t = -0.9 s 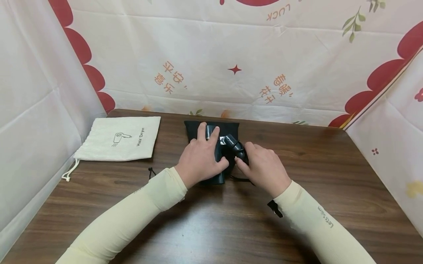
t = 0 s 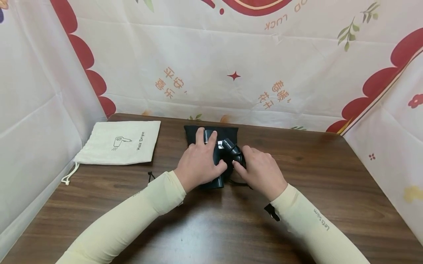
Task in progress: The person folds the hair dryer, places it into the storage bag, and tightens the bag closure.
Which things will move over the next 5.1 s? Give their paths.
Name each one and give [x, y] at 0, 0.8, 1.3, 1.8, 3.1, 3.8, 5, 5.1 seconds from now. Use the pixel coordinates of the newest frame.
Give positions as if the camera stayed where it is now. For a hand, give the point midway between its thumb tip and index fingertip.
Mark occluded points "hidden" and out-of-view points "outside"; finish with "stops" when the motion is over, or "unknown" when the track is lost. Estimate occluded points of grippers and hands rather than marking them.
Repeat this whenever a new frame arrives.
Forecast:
left hand: [226, 145] [225, 147] [225, 146] [224, 145] [224, 142] [223, 140] [224, 137] [224, 136]

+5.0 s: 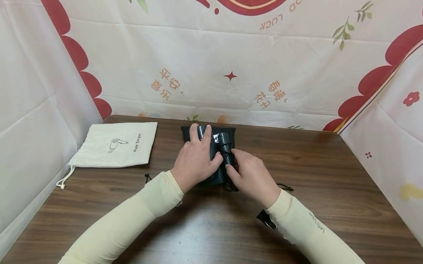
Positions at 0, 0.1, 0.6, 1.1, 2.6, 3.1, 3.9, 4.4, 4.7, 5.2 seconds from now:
dark teal folding hair dryer: [216, 151] [216, 150] [217, 149] [218, 150] [218, 151] [218, 152] [217, 153] [218, 157] [221, 159] [226, 161]
left hand: [220, 138] [221, 137] [220, 135] [221, 136] [221, 136] [222, 138] [222, 140] [206, 138] [172, 139] [120, 137]
right hand: [235, 161] [235, 159] [234, 157] [235, 156] [240, 150] [239, 155] [239, 156] [242, 155] [246, 157] [251, 158]

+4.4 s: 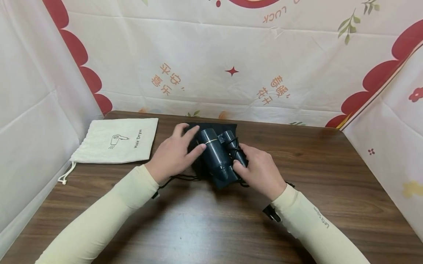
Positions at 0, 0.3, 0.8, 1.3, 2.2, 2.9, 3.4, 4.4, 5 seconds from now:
dark teal folding hair dryer: [219, 154] [222, 156] [227, 158] stops
white drawstring hair dryer bag: [118, 141] [118, 141] [118, 141] [119, 141] [128, 144] [124, 145] [121, 147] [116, 155] [118, 154]
left hand: [208, 135] [173, 135] [121, 133] [118, 151] [135, 154] [139, 158] [139, 159] [151, 153] [156, 161]
right hand: [243, 152] [247, 154] [253, 155] [251, 154] [252, 153] [254, 153] stops

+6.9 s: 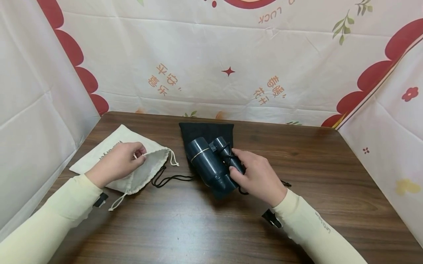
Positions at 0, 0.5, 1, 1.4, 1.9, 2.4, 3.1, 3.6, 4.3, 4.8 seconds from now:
dark teal folding hair dryer: [213, 164] [191, 177] [172, 178] [167, 178] [161, 176] [157, 176] [152, 175] [149, 173] [147, 171] [147, 171]
right hand: [237, 159] [214, 168] [196, 167] [190, 167] [182, 165] [176, 164] [168, 164] [164, 162] stops

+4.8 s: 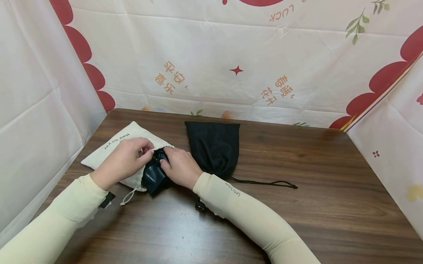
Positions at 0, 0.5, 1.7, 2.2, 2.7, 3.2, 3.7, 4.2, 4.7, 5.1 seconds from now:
left hand: [159, 152] [161, 153] [161, 154] [162, 154] [162, 155] [161, 155] [163, 154] [161, 154] [156, 160] [146, 174]
right hand: [169, 158] [166, 159] [170, 163] [171, 164] [171, 169] [169, 167] [160, 160] [156, 157] [168, 165] [179, 152]

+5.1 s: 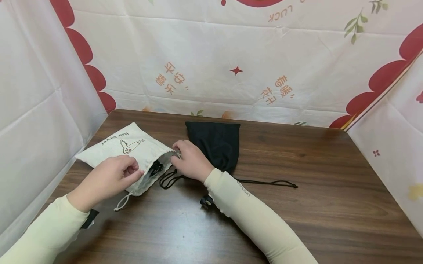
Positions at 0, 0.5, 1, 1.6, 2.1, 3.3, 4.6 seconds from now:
dark teal folding hair dryer: [155, 169] [155, 169] [155, 174] [170, 178] [182, 176] [211, 174] [211, 176]
white drawstring hair dryer bag: [129, 155] [129, 156] [136, 156] [160, 154] [175, 152] [209, 148] [208, 149]
black drawstring pouch: [214, 147] [214, 147] [214, 147] [218, 143] [224, 140] [254, 141] [255, 141]
left hand: [146, 173] [137, 163] [139, 159] [160, 158] [176, 154] [209, 150] [177, 179]
right hand: [179, 152] [175, 154] [176, 156] [189, 154] [198, 153] [232, 157] [247, 178]

